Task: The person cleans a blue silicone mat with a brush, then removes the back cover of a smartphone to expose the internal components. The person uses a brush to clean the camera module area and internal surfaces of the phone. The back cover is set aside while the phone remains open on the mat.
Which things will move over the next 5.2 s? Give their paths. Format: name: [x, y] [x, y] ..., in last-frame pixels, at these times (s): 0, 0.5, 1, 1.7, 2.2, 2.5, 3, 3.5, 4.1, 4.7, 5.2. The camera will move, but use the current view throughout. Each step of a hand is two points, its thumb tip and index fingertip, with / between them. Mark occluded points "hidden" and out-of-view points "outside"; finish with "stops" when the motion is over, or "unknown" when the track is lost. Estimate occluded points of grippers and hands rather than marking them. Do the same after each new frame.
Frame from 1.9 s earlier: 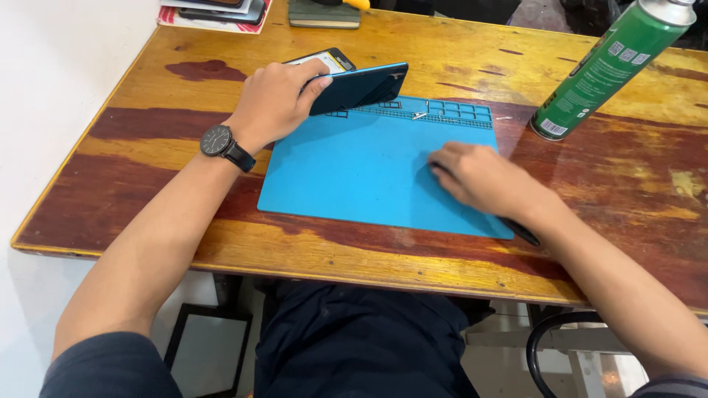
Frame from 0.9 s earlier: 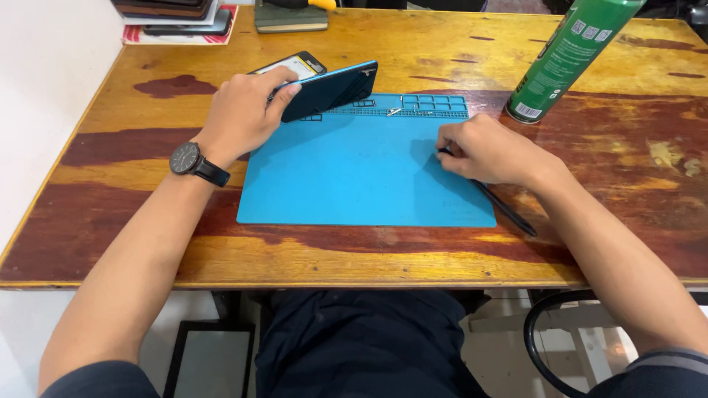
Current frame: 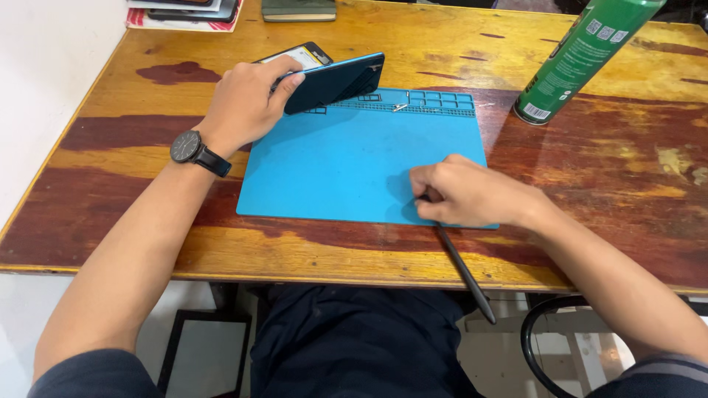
blue smartphone: [327, 85] [327, 82] [327, 80] [325, 80] [325, 84] [324, 83] [324, 82] [325, 82] [325, 83] [325, 84] [339, 98]
black-handled brush: [454, 254] [456, 252] [457, 247] [429, 266] [459, 156] [393, 156] [394, 174] [416, 209] [422, 208] [369, 197] [335, 193]
left hand: [299, 74]/[297, 72] [298, 72]/[298, 72] [297, 71]/[296, 68] [294, 71]/[293, 69] [295, 74]/[294, 71] [296, 74]/[294, 69] [296, 75]/[295, 72] [296, 75]/[294, 72] [296, 75]/[294, 71] [297, 79]/[295, 73] [311, 112]/[309, 96]
right hand: [422, 207]/[429, 200] [422, 199]/[434, 191] [426, 198]/[435, 190] [399, 213]/[399, 205] [442, 112]/[432, 107] [392, 166]/[387, 150] [397, 181]/[382, 169] [390, 221]/[371, 213] [400, 222]/[381, 210] [374, 212]/[356, 200] [340, 203]/[324, 191]

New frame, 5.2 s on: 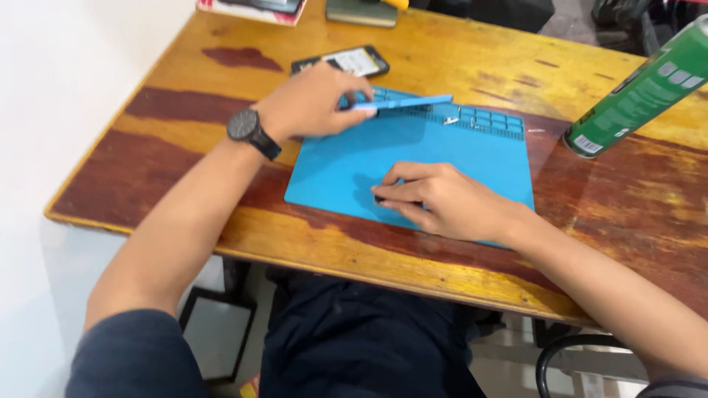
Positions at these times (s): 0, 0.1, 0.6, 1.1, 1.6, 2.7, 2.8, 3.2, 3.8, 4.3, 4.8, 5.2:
blue smartphone: [396, 105] [394, 111] [399, 124] [399, 125] [395, 112] [407, 99] [407, 99] [400, 109] [421, 88] stops
black-handled brush: [385, 198] [403, 168] [489, 125] [492, 115] [529, 156] hidden hidden hidden hidden hidden hidden [485, 138]
black smartphone body with exposed battery: [342, 64] [342, 64] [342, 64] [342, 64] [351, 71] [415, 152] hidden hidden hidden hidden hidden hidden
black phone back cover with gray inside: hidden hidden hidden hidden hidden [407, 148] [421, 137] [474, 100] [467, 141] [461, 142] [450, 134] [436, 142]
left hand: [369, 115]/[369, 99] [367, 130]/[365, 111] [367, 148]/[369, 117] [345, 95]/[319, 42] [340, 104]/[308, 80] [389, 122]/[395, 155] [385, 79]/[406, 136] [383, 126]/[386, 93] [375, 148]/[370, 134] [381, 191]/[379, 185] [407, 179]/[422, 89] [388, 169]/[403, 112]
right hand: [389, 209]/[375, 195] [410, 181]/[394, 164] [481, 128]/[477, 114] [466, 128]/[479, 102] [406, 135]/[414, 107] [441, 175]/[442, 106] [451, 177]/[460, 108] [490, 152]/[516, 78] [492, 181]/[499, 113] [487, 182]/[491, 126] [475, 175]/[483, 107] [451, 187]/[461, 118]

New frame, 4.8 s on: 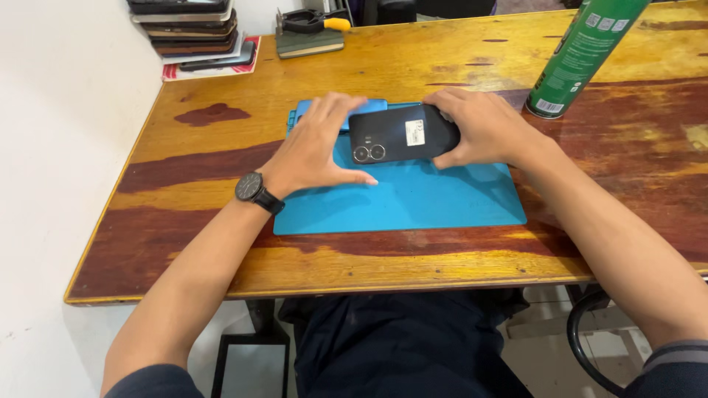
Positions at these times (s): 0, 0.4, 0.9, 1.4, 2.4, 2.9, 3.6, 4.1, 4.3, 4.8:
black-handled brush: hidden [438, 129] [529, 153] [517, 153] [476, 133] [522, 183] [478, 158] [517, 140] [516, 142] [515, 149]
black smartphone body with exposed battery: hidden hidden [392, 152] [399, 158] [394, 187] [388, 189] [390, 187] [377, 183] stops
black phone back cover with gray inside: [404, 134] [392, 145] [426, 83] [424, 84] [451, 333] [455, 330] [420, 227] [409, 123] [406, 122] [398, 121]
left hand: [373, 185]/[363, 103] [357, 180]/[357, 125] [355, 186]/[358, 128] [362, 171]/[367, 131] [361, 210]/[372, 162] [364, 215]/[363, 166] [363, 215]/[361, 167] [361, 214]/[352, 160] [369, 168]/[360, 141] [358, 133]/[354, 135]
right hand: [439, 164]/[429, 101] [419, 182]/[412, 117] [446, 99]/[448, 116] [458, 94]/[446, 110] [448, 165]/[445, 165] [476, 266]/[471, 237] [455, 192]/[465, 199] [454, 83]/[457, 95] [455, 85]/[457, 98] [445, 98]/[451, 115]

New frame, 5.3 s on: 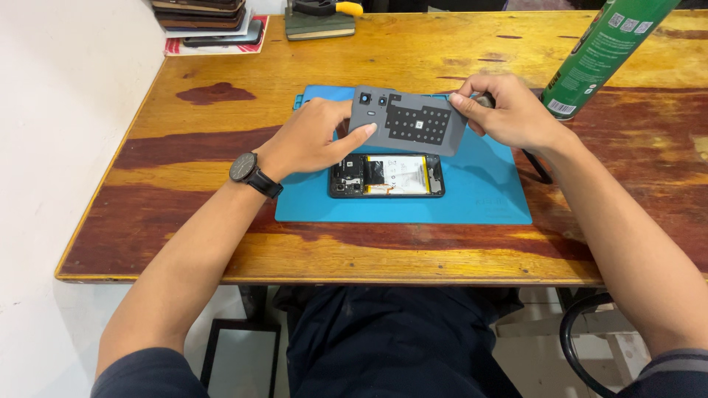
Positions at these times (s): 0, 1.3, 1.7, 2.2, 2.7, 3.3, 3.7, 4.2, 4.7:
black-handled brush: [527, 153] [426, 142] [449, 148] [472, 136] [437, 114] [443, 118] [462, 129] [473, 125] [482, 129]
black phone back cover with gray inside: [407, 121] [406, 122] [411, 159] [427, 123] [437, 122] [426, 146] [425, 147] [423, 149] [421, 162]
left hand: [371, 130]/[372, 125] [357, 114]/[388, 110] [372, 134]/[385, 129] [408, 162]/[423, 112] [408, 151]/[420, 110] [404, 137]/[413, 103] [404, 140]/[413, 107] [397, 131]/[406, 102] [409, 157]/[410, 103]
right hand: [453, 100]/[458, 114] [411, 151]/[404, 129] [400, 190]/[388, 131] [430, 142]/[409, 109] [410, 163]/[410, 95] [434, 134]/[411, 102] [436, 135]/[408, 105] [439, 137]/[408, 109] [425, 132]/[427, 112]

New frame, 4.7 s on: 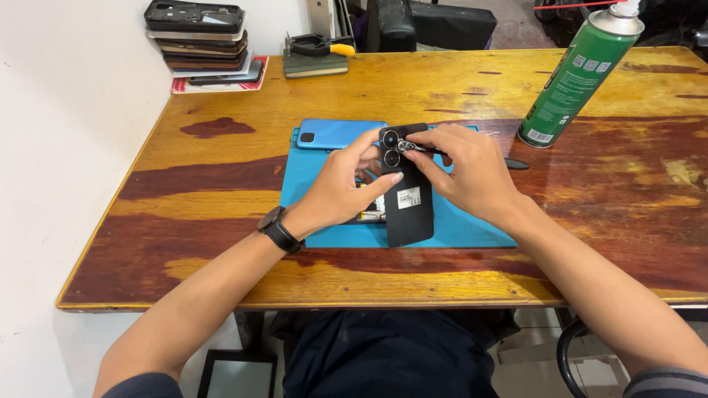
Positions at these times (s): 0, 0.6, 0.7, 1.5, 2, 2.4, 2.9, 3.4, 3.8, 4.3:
black-handled brush: [462, 155] [449, 168] [453, 161] [463, 146] [461, 155] [450, 159] [446, 164] [485, 128] [445, 147] [440, 162]
black phone back cover with gray inside: [407, 186] [408, 185] [407, 185] [405, 184] [407, 184] [406, 189] [407, 188] [386, 153] [390, 154] [403, 163]
left hand: [396, 181]/[396, 133] [396, 179]/[398, 122] [395, 179]/[396, 124] [393, 174]/[394, 128] [394, 177]/[394, 124] [394, 179]/[397, 131] [393, 179]/[397, 129] [371, 144]/[369, 112] [378, 152]/[370, 112] [392, 167]/[383, 118]
right hand: [410, 158]/[411, 141] [399, 171]/[399, 153] [402, 166]/[402, 148] [420, 136]/[435, 136] [410, 143]/[423, 138] [400, 156]/[407, 147] [397, 172]/[404, 161] [443, 120]/[454, 115] [421, 146]/[415, 129] [411, 172]/[389, 149]

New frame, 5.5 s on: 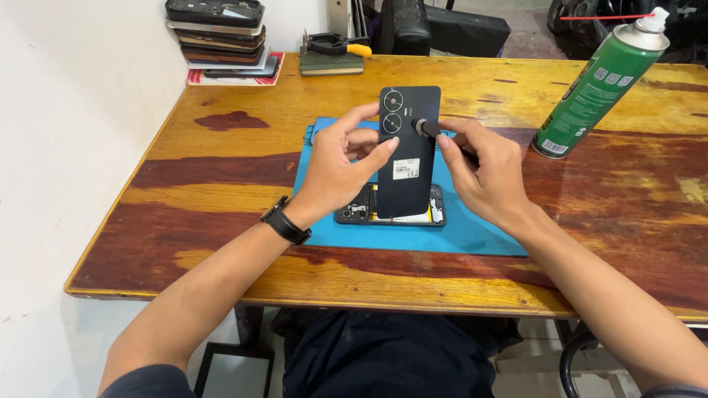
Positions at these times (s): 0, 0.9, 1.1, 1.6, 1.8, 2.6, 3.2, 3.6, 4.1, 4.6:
black-handled brush: [462, 149] [464, 153] [465, 153] [462, 158] [452, 166] [450, 158] [450, 166] [462, 173] [460, 175] [469, 156]
black phone back cover with gray inside: [407, 151] [408, 153] [408, 152] [410, 154] [407, 147] [371, 179] [386, 198] [373, 196] stops
left hand: [393, 147]/[389, 107] [395, 148]/[390, 113] [394, 148]/[390, 113] [391, 147]/[376, 101] [400, 157]/[398, 110] [336, 107]/[409, 126] [369, 133]/[419, 150] [373, 126]/[413, 162] [378, 131]/[412, 168] [367, 123]/[413, 157]
right hand: [441, 139]/[440, 120] [441, 139]/[443, 123] [440, 141]/[441, 124] [436, 148]/[438, 118] [422, 161]/[426, 122] [433, 150]/[423, 120] [421, 162]/[424, 151] [423, 166]/[418, 158] [420, 174]/[415, 167] [438, 143]/[435, 143]

